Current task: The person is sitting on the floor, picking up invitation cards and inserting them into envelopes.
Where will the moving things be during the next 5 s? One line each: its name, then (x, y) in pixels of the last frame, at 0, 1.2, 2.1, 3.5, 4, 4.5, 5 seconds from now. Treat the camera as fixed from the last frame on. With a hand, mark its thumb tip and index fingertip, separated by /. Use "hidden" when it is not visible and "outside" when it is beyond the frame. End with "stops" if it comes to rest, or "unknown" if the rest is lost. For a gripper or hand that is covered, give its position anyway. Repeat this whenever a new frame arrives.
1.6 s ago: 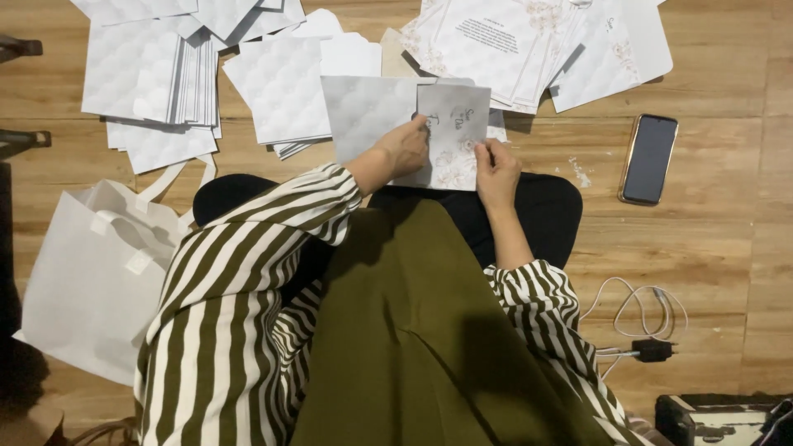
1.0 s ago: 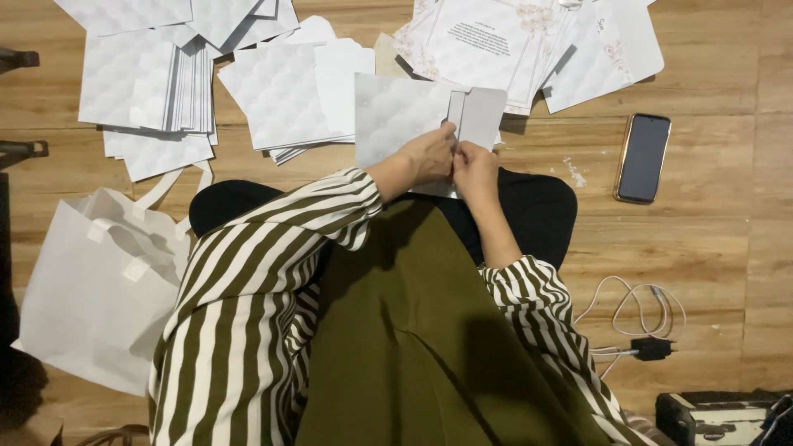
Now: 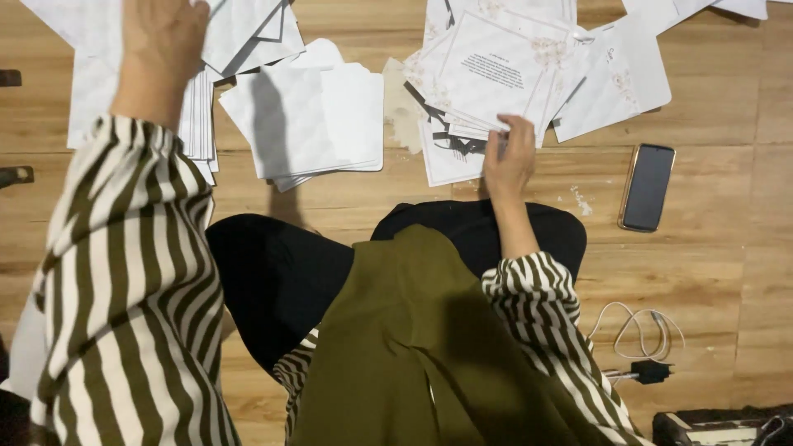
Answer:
white embossed envelope: (310, 120) (300, 107) (290, 108) (345, 142) (354, 140) (382, 135) (415, 143)
floral invitation card: (493, 72) (424, 107) (476, 110) (438, 140) (446, 145) (438, 152) (445, 137)
right hand: (491, 131)/(498, 117) (435, 145)/(425, 125) (501, 135)/(505, 129) (470, 145)/(475, 132) (479, 152)/(483, 138) (453, 158)/(452, 158) (443, 168)/(438, 171)

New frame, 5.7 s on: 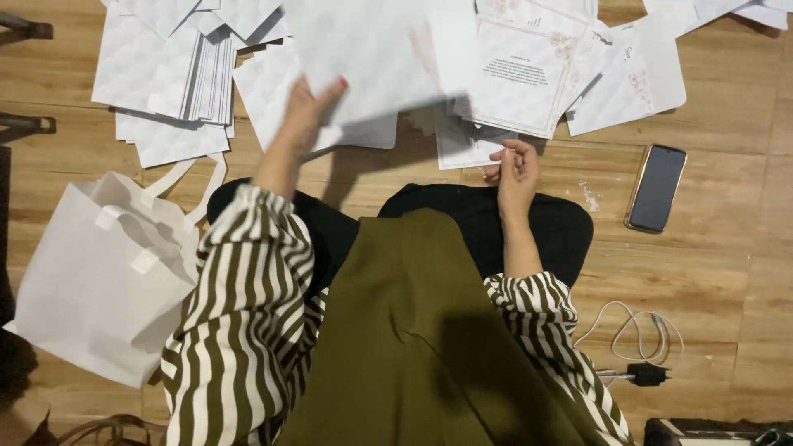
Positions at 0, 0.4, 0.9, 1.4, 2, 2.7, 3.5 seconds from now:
white embossed envelope: (378, 56) (155, 8) hidden hidden hidden hidden hidden
white embossed envelope: (275, 99) (275, 99) (311, 79) (303, 85) (308, 88) (291, 100) (377, 127)
floral invitation card: (515, 74) (515, 74) (496, 85) (491, 93) (481, 115) (475, 98) (445, 133)
left hand: (339, 87)/(325, 77) (242, 80)/(220, 68) (332, 128)/(333, 107) (330, 138)/(334, 119) (307, 136)/(330, 112) (292, 131)/(301, 127) (380, 146)/(380, 151)
right hand: (506, 152)/(506, 143) (491, 128)/(505, 109) (481, 145)/(510, 104) (492, 148)/(497, 127) (507, 145)/(514, 138) (498, 142)/(506, 136) (476, 152)/(475, 140)

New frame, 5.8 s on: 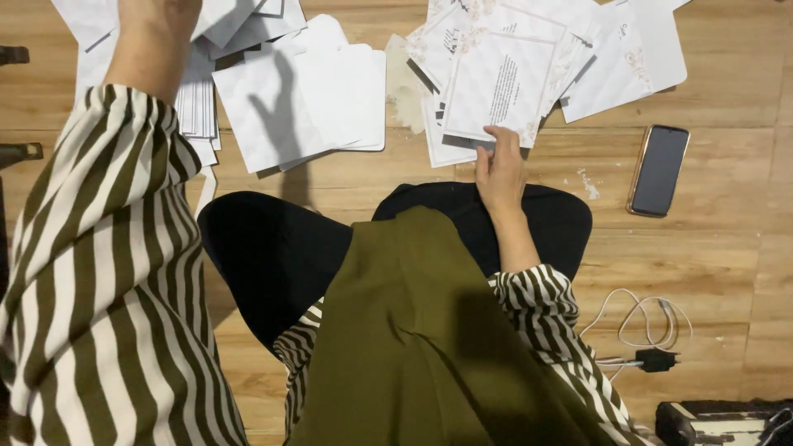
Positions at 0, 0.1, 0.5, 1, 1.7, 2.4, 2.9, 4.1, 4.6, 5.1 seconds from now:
white embossed envelope: (295, 105) (295, 105) (295, 105) (295, 105) (289, 94) (320, 130) (327, 134) (411, 152) (438, 170) (305, 45)
floral invitation card: (501, 87) (499, 87) (488, 71) (422, 130) (401, 130) (414, 127) (425, 135) (448, 145) (455, 152) hidden
right hand: (480, 149)/(485, 128) (474, 150)/(490, 114) (503, 129)/(497, 118) (479, 145)/(502, 127) (434, 172)/(434, 164) (460, 154)/(466, 145) (465, 155)/(469, 145) (445, 163)/(443, 168) (450, 160)/(448, 157) (484, 143)/(493, 127)

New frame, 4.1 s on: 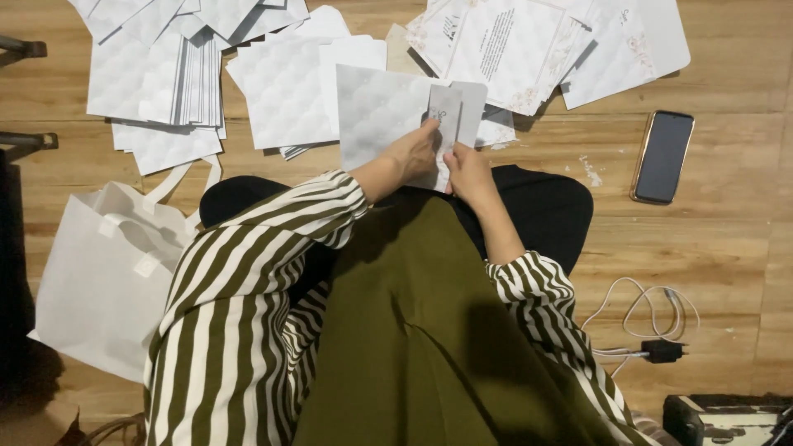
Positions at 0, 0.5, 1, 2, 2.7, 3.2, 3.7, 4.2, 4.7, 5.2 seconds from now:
white embossed envelope: (403, 124) (424, 130) (319, 44) hidden hidden hidden hidden hidden hidden hidden
floral invitation card: (498, 50) (498, 50) (498, 50) (451, 88) (410, 110) (366, 66) (392, 77) (385, 69) (331, 56) (439, 125)
floral save-the-date card: hidden hidden hidden (513, 37) (513, 37) (494, 54) (496, 36) stops
thin white paper strip: hidden hidden hidden (403, 151) (393, 176) (391, 134) (404, 154) (414, 143) (669, 113) (642, 99)
left hand: (423, 161)/(414, 160) (397, 132)/(352, 93) (274, 61)/(248, 61) (350, 105)/(356, 90) (349, 113)/(359, 112) (337, 115)/(328, 103) (360, 133)/(355, 113) (355, 126)/(346, 109) (336, 111)/(322, 104) (389, 177)/(382, 126)
right hand: (447, 159)/(446, 165) (452, 156)/(450, 153) (485, 138)/(493, 122) (497, 122)/(500, 113) (478, 138)/(483, 132) (567, 115)/(572, 114) (447, 141)/(451, 127) (445, 145)/(448, 128) (618, 153)/(592, 117) (449, 157)/(462, 151)

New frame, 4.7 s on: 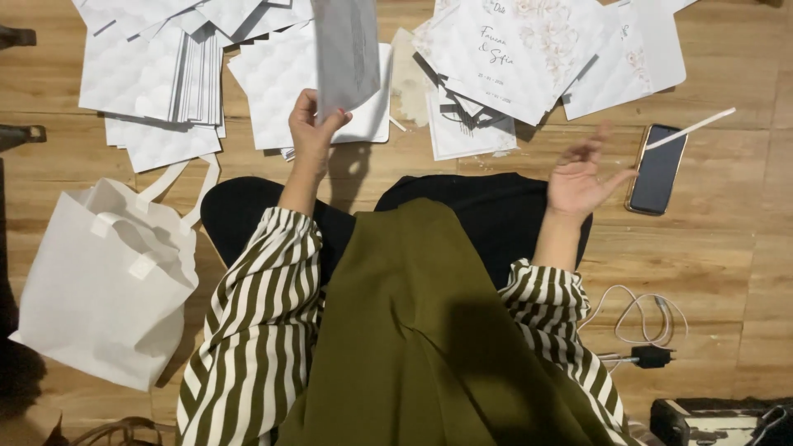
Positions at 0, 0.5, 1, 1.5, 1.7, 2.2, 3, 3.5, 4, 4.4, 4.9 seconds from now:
white embossed envelope: (304, 92) (304, 92) (317, 89) (340, 82) (338, 116) (338, 127) (331, 128) (332, 133) (346, 121) (338, 102) (338, 110)
floral invitation card: (347, 52) (454, 130) (474, 120) (506, 111) (488, 111) (451, 132) (440, 134) (457, 113) (443, 129) (457, 116) (452, 119)
thin white paper strip: (690, 129) (662, 112) stops
left hand: (345, 108)/(330, 100) (396, 177)/(390, 124) (268, 103)/(255, 99) (288, 107)/(283, 91) (309, 133)/(276, 95) (339, 150)/(371, 137) (319, 170)/(359, 142) (341, 146)/(342, 150) (371, 135)/(366, 141) (367, 122)/(358, 122) (399, 117)/(380, 80)
right hand: (632, 164)/(607, 125) (458, 159)/(471, 153) (496, 146)/(501, 133) (523, 138)/(530, 129) (510, 139)/(515, 129) (471, 151)/(488, 135) (467, 151)/(468, 147) (477, 140)/(479, 130) (473, 145)/(478, 130) (483, 146)/(484, 128) (490, 142)/(477, 130)

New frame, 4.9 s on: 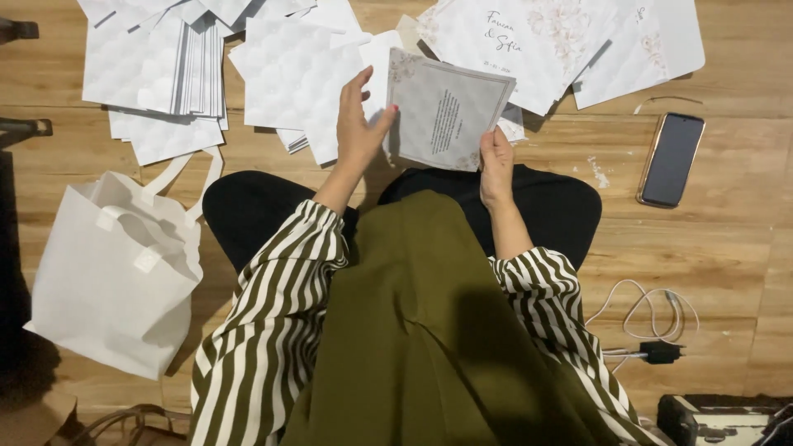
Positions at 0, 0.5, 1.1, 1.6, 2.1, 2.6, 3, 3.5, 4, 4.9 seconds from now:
floral invitation card: (447, 111) (438, 127) (344, 76) (397, 89) (420, 124) (422, 124) (422, 123) (422, 124) (423, 122) (430, 105)
floral invitation card: hidden hidden (483, 112) (478, 52) (427, 36) stops
left hand: (393, 110)/(373, 73) (393, 128)/(382, 95) (295, 92)/(285, 83) (351, 132)/(354, 134) (385, 144)/(393, 154) (398, 145)/(394, 153) (398, 145)/(394, 153) (397, 145)/(394, 153) (394, 147)/(399, 151) (325, 104)/(310, 105)
right hand: (487, 135)/(474, 123) (484, 133)/(472, 123) (529, 119)/(524, 111) (540, 126)/(521, 119) (465, 142)/(467, 133) (454, 151)/(457, 144) (454, 150)/(457, 144) (454, 150)/(456, 145) (457, 152)/(463, 140) (473, 132)/(478, 115)

